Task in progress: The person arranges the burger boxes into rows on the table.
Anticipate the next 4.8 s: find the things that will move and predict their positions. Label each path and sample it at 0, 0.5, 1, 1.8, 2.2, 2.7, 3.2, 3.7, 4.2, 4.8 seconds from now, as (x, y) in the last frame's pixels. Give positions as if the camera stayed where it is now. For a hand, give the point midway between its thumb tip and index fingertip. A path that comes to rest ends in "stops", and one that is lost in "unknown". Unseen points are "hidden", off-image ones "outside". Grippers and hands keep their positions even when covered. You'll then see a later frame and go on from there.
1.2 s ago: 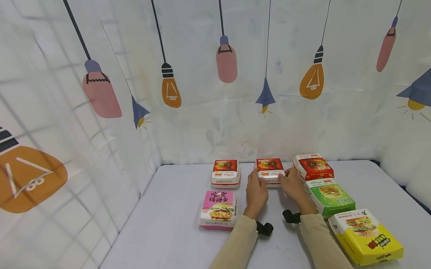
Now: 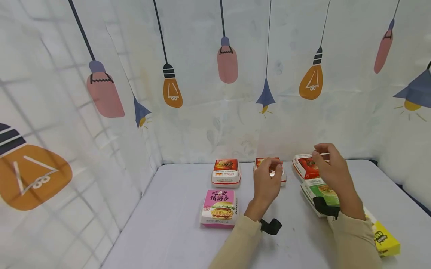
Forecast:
yellow burger box: (377, 235) (377, 235) (364, 233) (325, 239) (296, 224) (283, 206) (281, 204) stops
left hand: (276, 166) (305, 203) (340, 233) (305, 239) (281, 226) (267, 207) (264, 205) (264, 205) (262, 205) (261, 206)
right hand: (310, 150) (348, 179) (360, 217) (328, 229) (300, 219) (283, 203) (280, 197) (280, 197) (281, 199) (282, 201)

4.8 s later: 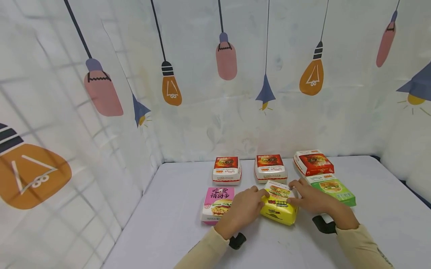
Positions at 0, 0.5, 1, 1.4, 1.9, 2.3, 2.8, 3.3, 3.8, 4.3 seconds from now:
left hand: (261, 204) (261, 202) (267, 205) (270, 206) (270, 206) (267, 205) (263, 205) (263, 203) (270, 206) (269, 205)

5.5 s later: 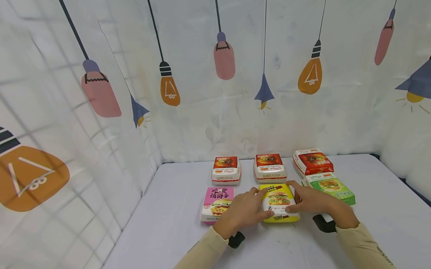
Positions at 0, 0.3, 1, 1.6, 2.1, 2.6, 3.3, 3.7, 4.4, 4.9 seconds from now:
green burger box: (331, 188) (331, 188) (331, 188) (333, 192) (333, 192) (339, 198) stops
left hand: (266, 204) (266, 205) (272, 202) (327, 201) (332, 204) (330, 203) (328, 205) (330, 204) (334, 206) (331, 204)
right hand: (280, 199) (281, 199) (298, 185) (336, 174) (338, 184) (341, 185) (347, 189) (349, 191) (345, 188) (345, 189)

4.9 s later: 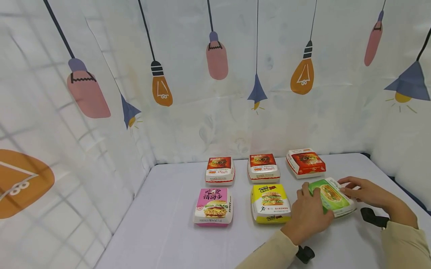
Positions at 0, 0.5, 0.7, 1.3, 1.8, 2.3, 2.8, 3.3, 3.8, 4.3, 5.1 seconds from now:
left hand: (323, 204) (319, 203) (319, 204) (319, 202) (322, 204) (324, 204) (325, 203) (325, 204) (325, 204) (326, 204) (294, 166)
right hand: (336, 188) (335, 185) (335, 186) (336, 188) (337, 189) (336, 187) (336, 186) (336, 187) (336, 187) (337, 187) (340, 162)

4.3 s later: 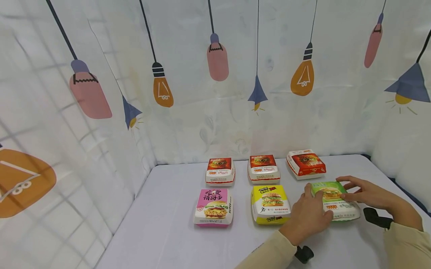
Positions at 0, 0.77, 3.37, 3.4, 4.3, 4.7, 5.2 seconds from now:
left hand: (325, 205) (294, 167) (304, 175) stops
right hand: (337, 188) (340, 163) (315, 164) stops

